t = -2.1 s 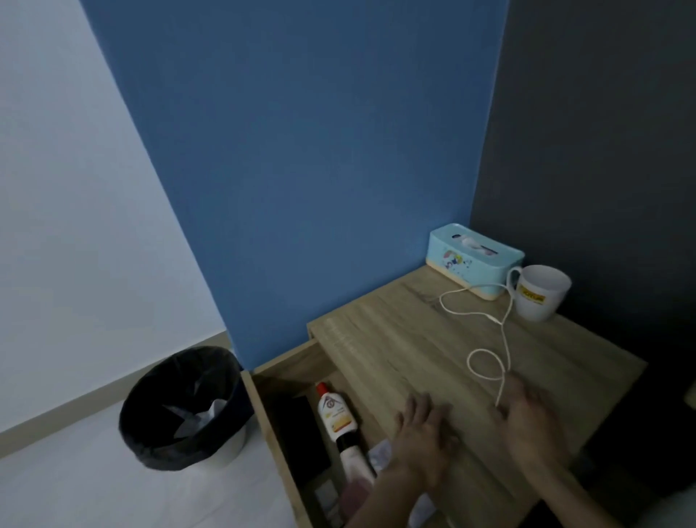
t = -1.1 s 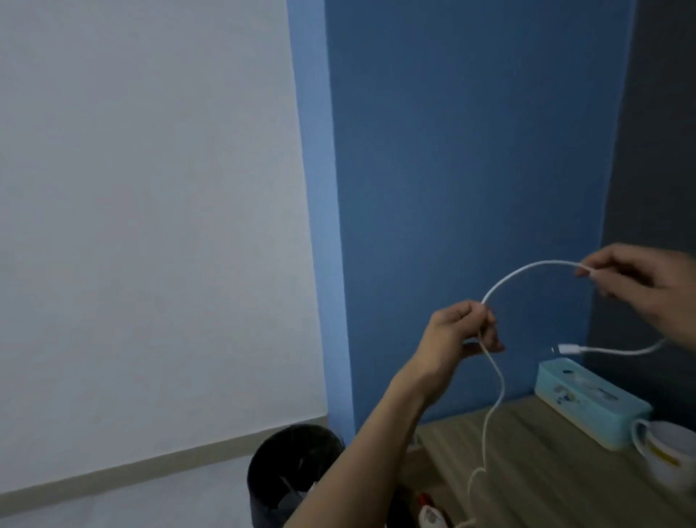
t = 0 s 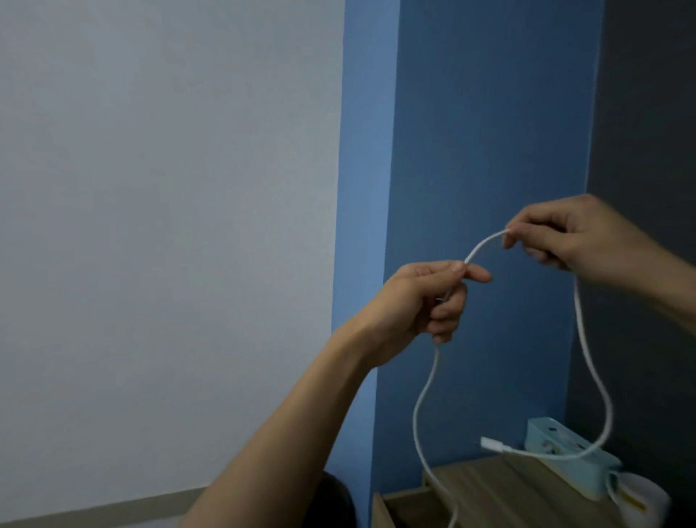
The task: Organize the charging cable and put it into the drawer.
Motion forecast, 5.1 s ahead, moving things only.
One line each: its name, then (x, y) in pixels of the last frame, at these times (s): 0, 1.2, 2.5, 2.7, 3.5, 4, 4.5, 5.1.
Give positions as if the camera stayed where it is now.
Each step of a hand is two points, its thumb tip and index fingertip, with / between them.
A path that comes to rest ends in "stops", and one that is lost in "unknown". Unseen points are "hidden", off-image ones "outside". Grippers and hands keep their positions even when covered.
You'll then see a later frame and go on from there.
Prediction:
white charging cable: (481, 244) (523, 257) (553, 320) (553, 327) (510, 303) (490, 306) (472, 309) (525, 321)
left hand: (462, 265)/(488, 284) (477, 282)/(495, 299) (496, 282)/(511, 301) (500, 293)/(519, 311) (518, 357)/(586, 335) unknown
right hand: (507, 227)/(504, 249) (532, 245)/(525, 262) (509, 263)/(502, 271) (510, 263)/(504, 267) (511, 239)/(501, 266) unknown

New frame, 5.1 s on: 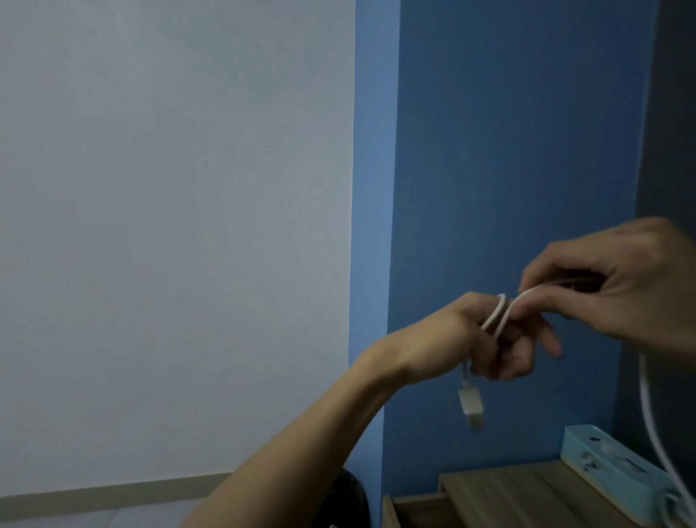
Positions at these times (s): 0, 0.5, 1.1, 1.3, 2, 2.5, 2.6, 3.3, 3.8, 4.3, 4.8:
white charging cable: (502, 318) (501, 306) (486, 306) (462, 285) (482, 327) (479, 299) (462, 289) (479, 327) (435, 301) (423, 311) (438, 324)
left hand: (480, 368)/(550, 356) (512, 277)/(550, 332) (500, 330)/(558, 300) (471, 306)/(514, 257) (477, 370)/(533, 364) (493, 334)/(538, 269) (481, 326)/(520, 253) (499, 353)/(546, 353) (462, 311)/(478, 259) (436, 325)/(462, 276) (454, 345)/(479, 298)
right hand: (515, 307)/(530, 312) (514, 279)/(518, 269) (469, 292)/(477, 295) (433, 332)/(436, 363) (497, 295)/(505, 306) (522, 328)/(495, 333) (443, 349)/(449, 384) (483, 279)/(484, 286) (448, 373)/(458, 395) (507, 345)/(514, 361) (470, 402)/(490, 418)

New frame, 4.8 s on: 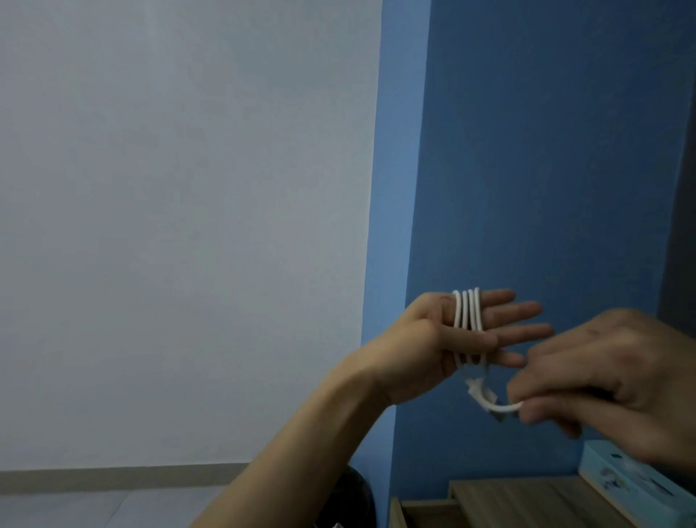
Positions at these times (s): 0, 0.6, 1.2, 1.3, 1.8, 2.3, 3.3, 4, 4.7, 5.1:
white charging cable: (469, 323) (535, 339) (469, 302) (464, 301) (521, 350) (483, 310) (480, 320) (502, 320) (478, 336) (501, 337)
left hand: (482, 347)/(511, 299) (552, 297)/(601, 359) (491, 311)/(513, 272) (483, 320)/(509, 291) (543, 381)/(580, 389) (509, 333)/(548, 281) (464, 267)/(454, 320) (473, 277)/(471, 333) (461, 282)/(478, 367) (514, 270)/(501, 296)
right hand: (507, 407)/(527, 426) (546, 297)/(527, 301) (494, 376)/(485, 401) (495, 378)/(501, 408) (532, 284)/(517, 294) (497, 337)/(495, 351) (576, 385)/(517, 336) (511, 360)/(489, 311) (465, 339)/(468, 350) (491, 321)/(479, 318)

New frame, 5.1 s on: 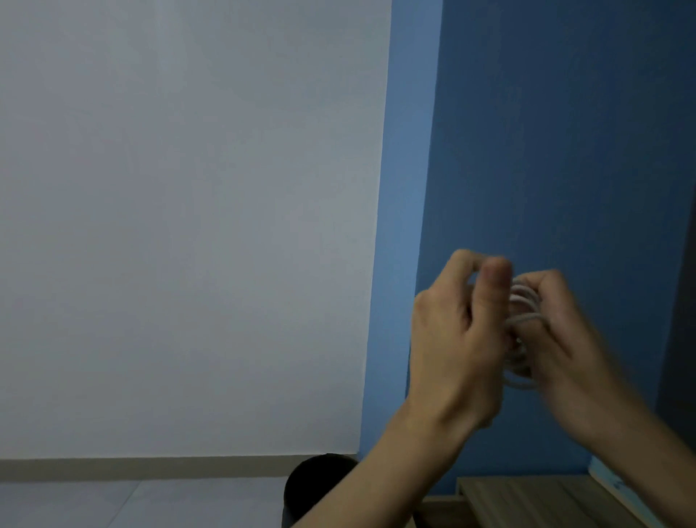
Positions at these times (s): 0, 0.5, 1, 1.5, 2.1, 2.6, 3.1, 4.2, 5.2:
white charging cable: (521, 327) (515, 331) (484, 339) (490, 331) (511, 313) (485, 322) (466, 306) (488, 309) (467, 314)
left hand: (538, 256)/(520, 286) (494, 269)/(518, 285) (489, 290)/(501, 307) (477, 281)/(494, 293) (495, 269)/(517, 283) (472, 271)/(495, 279) (444, 256)/(464, 267) (439, 325)/(460, 312) (454, 322)/(464, 280)
right hand: (509, 312)/(496, 308) (527, 329)/(496, 328) (586, 329)/(554, 322) (586, 379)/(506, 311) (462, 328)/(464, 335) (565, 351)/(493, 325) (567, 319)/(508, 312) (517, 351)/(471, 326) (545, 387)/(471, 325)

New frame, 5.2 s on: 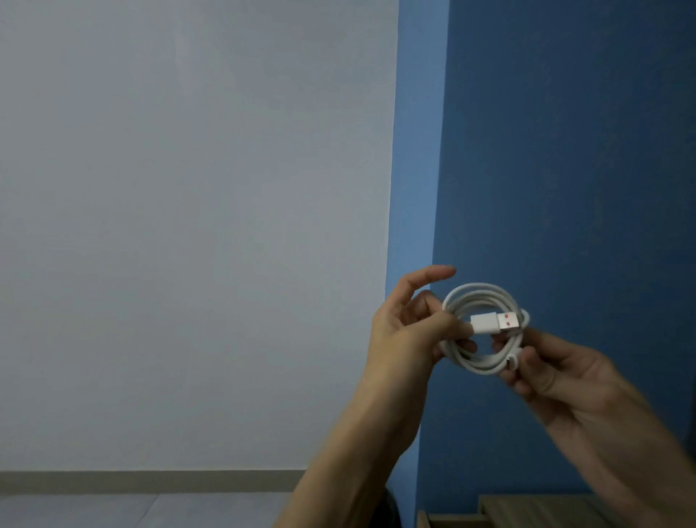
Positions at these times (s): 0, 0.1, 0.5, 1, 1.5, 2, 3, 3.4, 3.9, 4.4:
white charging cable: (484, 328) (481, 334) (473, 335) (477, 349) (492, 335) (480, 332) (466, 349) (471, 354) (475, 355) (458, 356)
left hand: (470, 336)/(479, 294) (471, 336)/(486, 309) (452, 332)/(479, 311) (462, 348)/(461, 363) (446, 345)/(463, 352) (465, 348)/(463, 336) (451, 339)/(472, 327) (452, 333)/(470, 354) (457, 312)/(436, 351) (439, 299)/(444, 344)
right hand: (567, 405)/(488, 339) (561, 406)/(489, 334) (539, 410)/(480, 334) (567, 423)/(488, 360) (531, 369)/(489, 334) (550, 378)/(475, 339) (523, 397)/(464, 359) (540, 395)/(466, 350) (490, 333)/(477, 379) (463, 336)/(454, 368)

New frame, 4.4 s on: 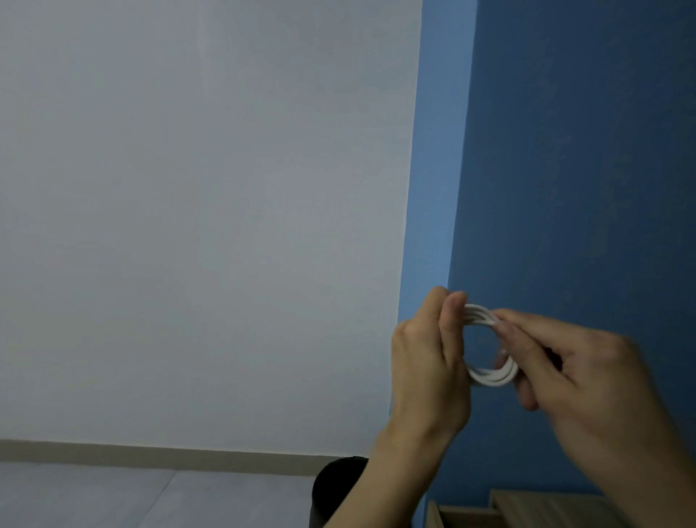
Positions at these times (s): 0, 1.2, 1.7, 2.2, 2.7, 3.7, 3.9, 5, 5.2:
white charging cable: (487, 345) (503, 333) (517, 354) (524, 368) (515, 361) (499, 358) (495, 356) (546, 368) (559, 387)
left hand: (470, 287)/(471, 334) (500, 310)/(499, 342) (509, 305)/(513, 349) (517, 332)/(522, 346) (511, 321)/(520, 336) (474, 348)/(479, 359) (475, 344)/(478, 352) (511, 354)/(525, 335) (533, 387)/(535, 353)
right hand: (495, 324)/(481, 357) (509, 318)/(493, 309) (642, 343)/(548, 320) (603, 318)/(564, 330) (596, 411)/(519, 340) (509, 375)/(529, 375) (509, 370)/(528, 386) (619, 403)/(539, 337) (638, 432)/(555, 357)

